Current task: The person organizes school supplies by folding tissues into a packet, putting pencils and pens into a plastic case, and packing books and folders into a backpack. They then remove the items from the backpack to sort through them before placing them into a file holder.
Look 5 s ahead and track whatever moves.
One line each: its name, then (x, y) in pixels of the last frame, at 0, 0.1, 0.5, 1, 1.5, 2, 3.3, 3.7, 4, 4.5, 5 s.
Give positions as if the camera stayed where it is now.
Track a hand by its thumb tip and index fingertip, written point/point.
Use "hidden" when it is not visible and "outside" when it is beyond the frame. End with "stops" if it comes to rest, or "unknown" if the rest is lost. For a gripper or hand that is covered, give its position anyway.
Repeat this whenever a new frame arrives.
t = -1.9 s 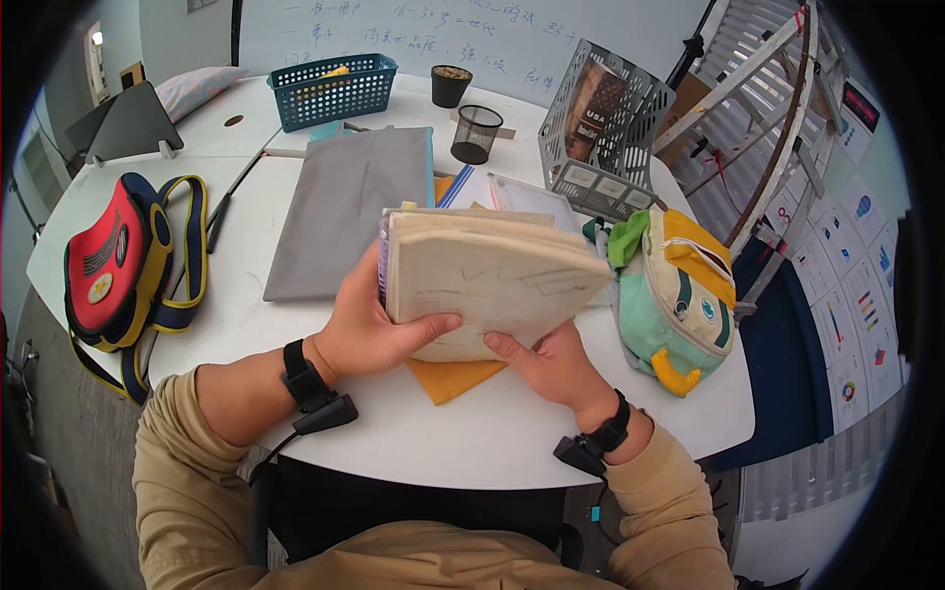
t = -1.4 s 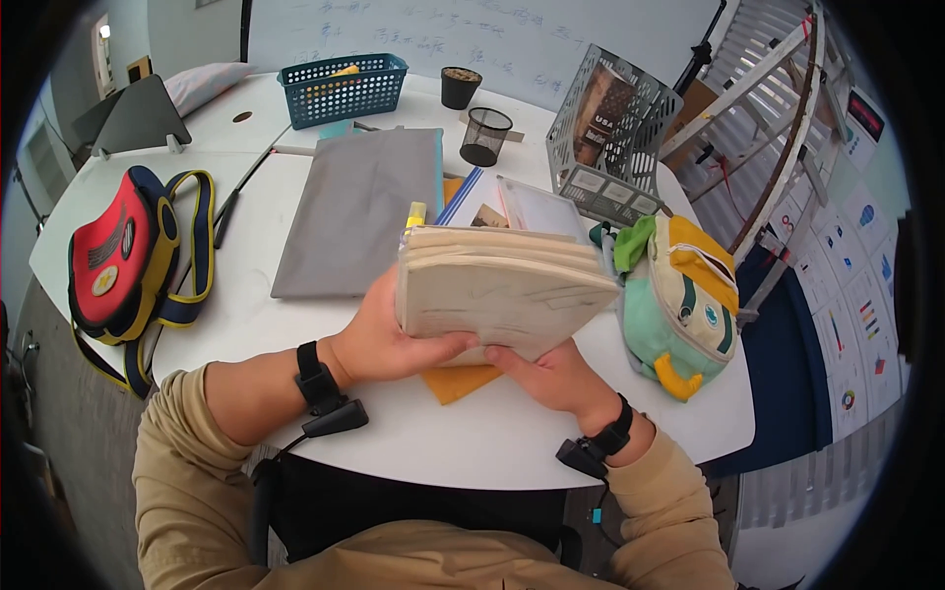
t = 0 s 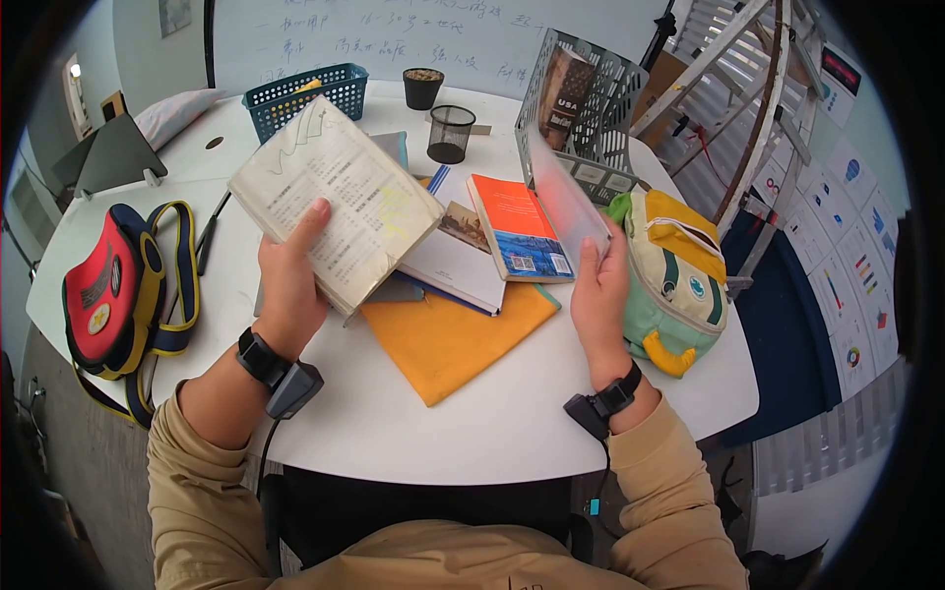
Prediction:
stack of worn cream books: (335, 204) (337, 205) (339, 209) (347, 228) (340, 223) (332, 218) (344, 229) stops
translucent plastic folder: (567, 204) (579, 203) (588, 211) (591, 200) (516, 241) stops
white and blue book with cover photo: (461, 243) (461, 243) (461, 243) (461, 243) (461, 243) (459, 230) (587, 261) (610, 212) (617, 233) (624, 166) (643, 128)
left hand: (325, 202)/(321, 188) (327, 203)/(323, 189) (329, 207)/(327, 192) (336, 219)/(341, 216) unknown
right hand: (586, 241)/(590, 225) (605, 240)/(619, 233) (612, 245)/(631, 241) (582, 251)/(606, 226) (488, 327)/(488, 275) (508, 283)/(509, 256) (593, 241)/(574, 225) (604, 247)/(582, 227) (616, 237)/(595, 202) (596, 250)/(561, 224) (615, 201)/(603, 199)

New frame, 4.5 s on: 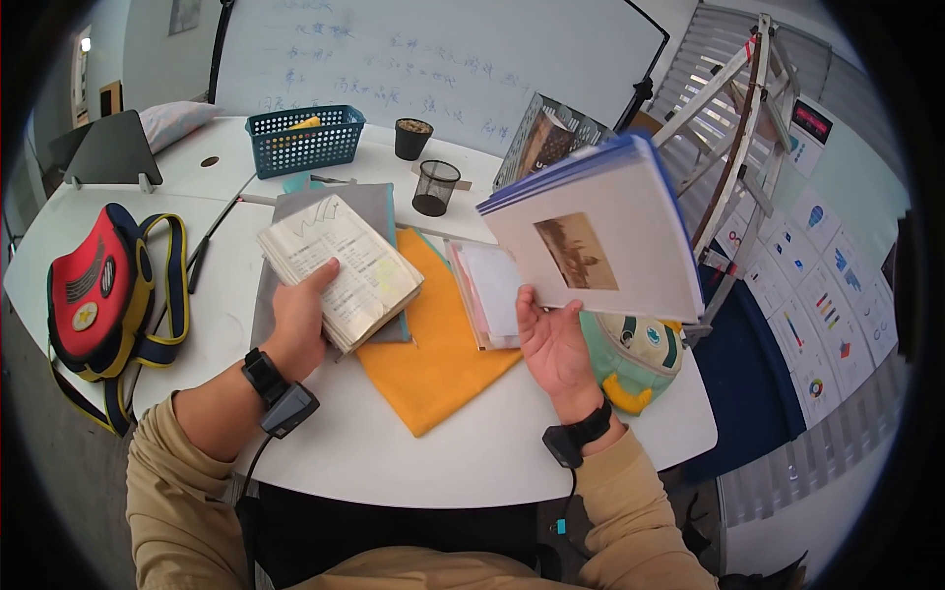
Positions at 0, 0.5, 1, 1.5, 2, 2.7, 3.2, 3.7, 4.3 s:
stack of worn cream books: (341, 270) (338, 268) (337, 269) (336, 267) (337, 268) (337, 270) (327, 271) (289, 226) (326, 228)
translucent plastic folder: (487, 294) (487, 294) (487, 294) (487, 294) (487, 294) (422, 217) (392, 242) stops
white and blue book with cover photo: (594, 236) (614, 207) (618, 149) (564, 165) stops
orange and blue book: (490, 277) (490, 277) (490, 277) (490, 277) (490, 277) (490, 277) (497, 288) (528, 247) (502, 225)
left hand: (338, 265)/(335, 258) (335, 265)/(333, 253) (334, 264)/(331, 255) (335, 263)/(333, 253) (335, 264)/(334, 255) (335, 264)/(332, 254) (334, 264)/(326, 254) (291, 223)/(275, 213) (332, 246)/(300, 222)
right hand: (564, 302)/(535, 279) (582, 261)/(572, 258) (603, 188)/(609, 198) (563, 185)/(577, 190) (467, 294)/(508, 261) (463, 234)/(459, 227) (494, 296)/(537, 285) (538, 250)/(542, 242) (490, 281)/(521, 272)

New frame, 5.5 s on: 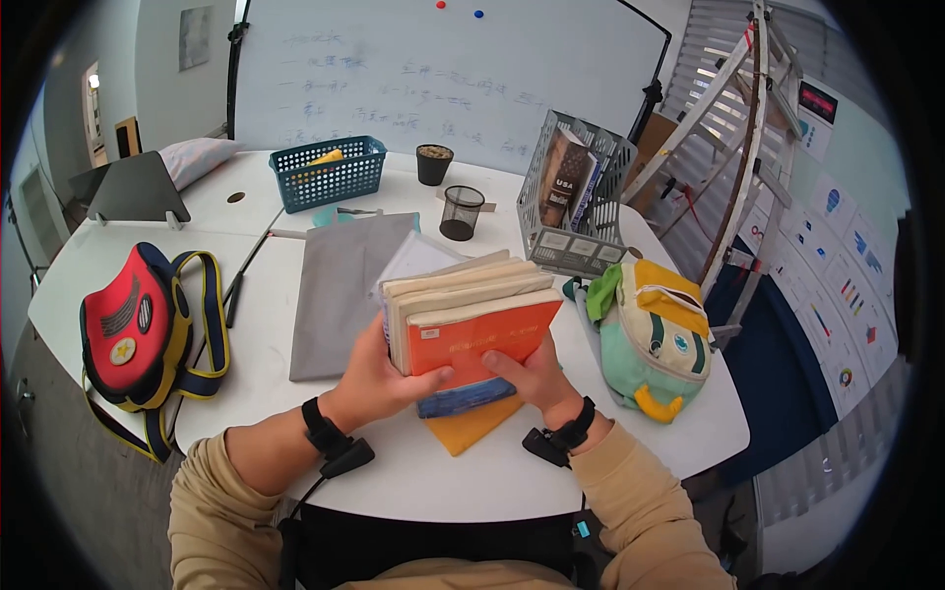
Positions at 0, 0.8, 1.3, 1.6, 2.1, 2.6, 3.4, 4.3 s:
stack of worn cream books: (465, 286) (484, 322) (484, 298) (522, 260) (531, 260) (516, 272) (490, 294) (509, 277)
translucent plastic folder: (419, 261) (419, 261) (419, 261) (419, 261) (451, 299) (404, 214) (442, 282) (433, 302)
orange and blue book: (480, 351) (493, 367) (486, 358) (561, 292) (566, 295) (553, 299) (534, 310) (547, 305)
left hand: (449, 374)/(428, 305) (475, 393)/(442, 320) (451, 373)/(442, 319) (398, 331)/(417, 295) (397, 319)/(412, 309) (338, 262)/(339, 250) (382, 283)/(380, 260) (381, 303)/(387, 268)
right hand: (480, 358)/(482, 316) (483, 382)/(488, 334) (484, 381)/(487, 335) (577, 296)/(561, 278) (584, 292)/(565, 279) (574, 300)/(552, 282) (551, 314)/(531, 293) (566, 303)/(542, 288)

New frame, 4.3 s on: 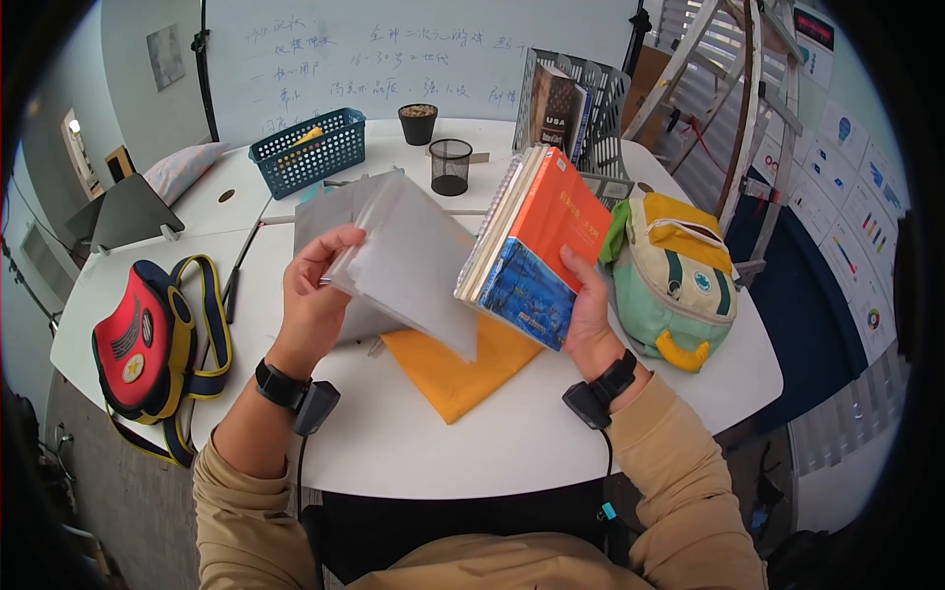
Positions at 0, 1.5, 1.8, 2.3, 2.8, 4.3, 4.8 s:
stack of worn cream books: (499, 224) (459, 259) (485, 232) (479, 243) (470, 259) (480, 262) (344, 173)
translucent plastic folder: (406, 263) (387, 196) (409, 228) (403, 250) (430, 218) (432, 225) (440, 137)
orange and blue book: (546, 251) (516, 268) (535, 252) (535, 256) (526, 266) (488, 315) (420, 247)
left hand: (357, 272)/(360, 234) (335, 242)/(335, 212) (374, 273)/(386, 243) (331, 235)/(360, 238) (410, 305)/(418, 274) (467, 346)/(436, 281) (420, 277)/(413, 254)
right hand: (564, 246)/(539, 232) (536, 264)/(505, 251) (557, 247)/(527, 234) (556, 251)/(534, 232) (545, 266)/(523, 244) (483, 334)/(503, 254) (478, 315)/(473, 270)

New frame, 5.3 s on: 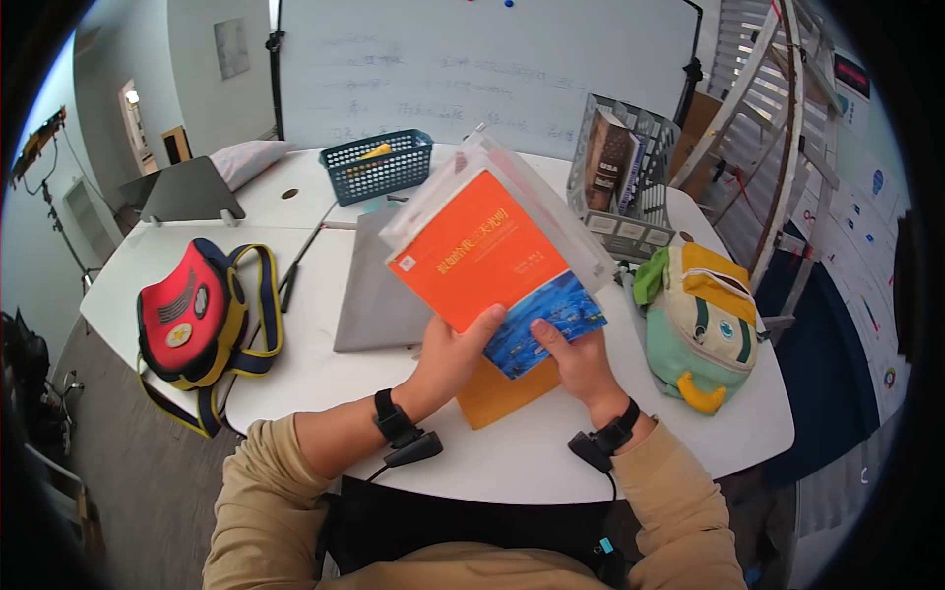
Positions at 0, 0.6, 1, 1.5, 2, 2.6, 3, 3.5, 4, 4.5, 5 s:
stack of worn cream books: (451, 248) (481, 304) (449, 345) (259, 428) (247, 380) hidden hidden hidden hidden hidden hidden
translucent plastic folder: (524, 184) (447, 216) (374, 265) hidden hidden hidden hidden hidden hidden hidden hidden
orange and blue book: (496, 274) (527, 270) (480, 292) (257, 361) (255, 326) (248, 361) (254, 351) hidden hidden hidden hidden
red and navy backpack: (189, 313) (189, 313) (193, 329) (210, 318) (236, 331) (234, 339) (224, 335) (243, 331) (212, 306) stops
yellow highlighter: (455, 322) (455, 322) (455, 322) (455, 322) (455, 322) (455, 322) (455, 322) (461, 305) (543, 287) (581, 306) (587, 276)
gray zip pouch: (384, 292) (384, 292) (384, 292) (384, 292) (384, 292) (384, 292) (384, 292) (384, 292) (384, 292) (433, 260) (440, 264)
left hand: (499, 307)/(495, 287) (233, 339)/(209, 296) (137, 312)/(137, 304) (144, 282)/(147, 275) (168, 310)/(165, 292) (182, 301)/(180, 281) (195, 320)/(190, 311) (272, 416)/(260, 373) (217, 386)/(206, 332) (460, 343)/(451, 285) (471, 341)/(465, 302)
right hand: (534, 324)/(535, 298) (570, 300)/(555, 278) (535, 313)/(507, 289) (299, 351)/(301, 348) (273, 319)/(286, 322) (238, 354)/(237, 350) (241, 381)/(256, 377) (451, 319)/(475, 297) (533, 305)/(538, 306) (592, 287)/(584, 297) (592, 288)/(592, 282)

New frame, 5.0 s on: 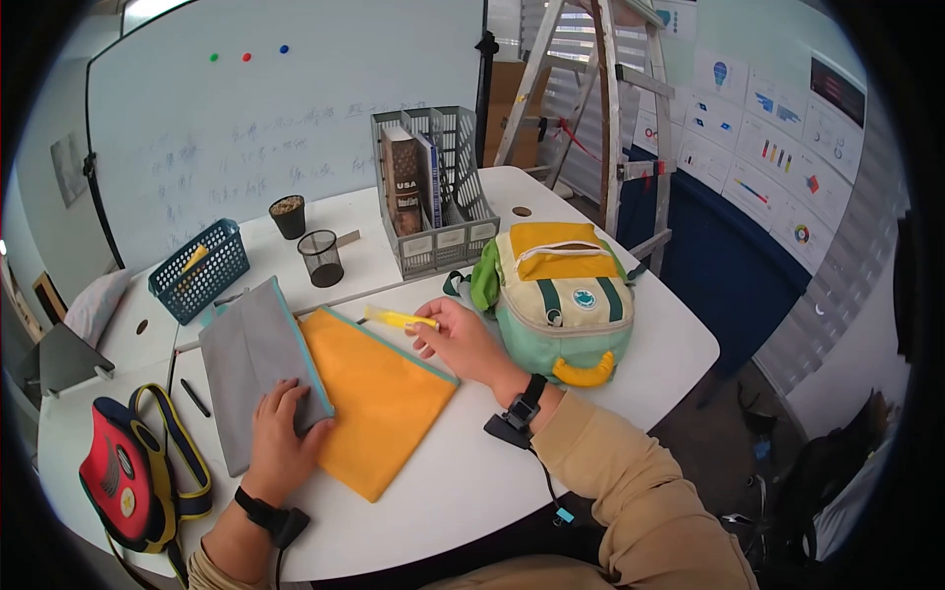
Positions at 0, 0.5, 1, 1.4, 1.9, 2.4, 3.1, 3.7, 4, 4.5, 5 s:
yellow highlighter: (402, 320) (404, 331) (383, 351) (399, 326) (377, 342) (342, 385) (336, 400) (338, 411) (342, 412) (356, 411) (353, 413)
gray zip pouch: (263, 369) (241, 376) (287, 403) (293, 398) stops
orange-yellow zip pouch: (369, 398) (369, 398) (370, 449) (378, 471) stops
black marker pen: (195, 398) (195, 398) (195, 398) (186, 391) (211, 347) (333, 386) (338, 391) (338, 395) (342, 396) stops
left hand: (326, 426)/(303, 392) (270, 397)/(270, 404) (287, 408)/(309, 412) (216, 406)/(202, 391) (209, 384)/(203, 371) (327, 425)/(324, 399) (340, 430)/(338, 410) (345, 433)/(341, 414) (347, 436)/(342, 417) (351, 436)/(348, 407) (346, 438)/(343, 400)
right hand: (418, 324)/(418, 317) (422, 331)/(425, 327) (412, 347)/(412, 346) (425, 326)/(423, 327) (402, 343)/(396, 342) (362, 391)/(350, 387) (356, 415)/(354, 404) (356, 427)/(353, 414) (356, 430)/(350, 420) (358, 430)/(354, 414) (355, 417)/(347, 406)

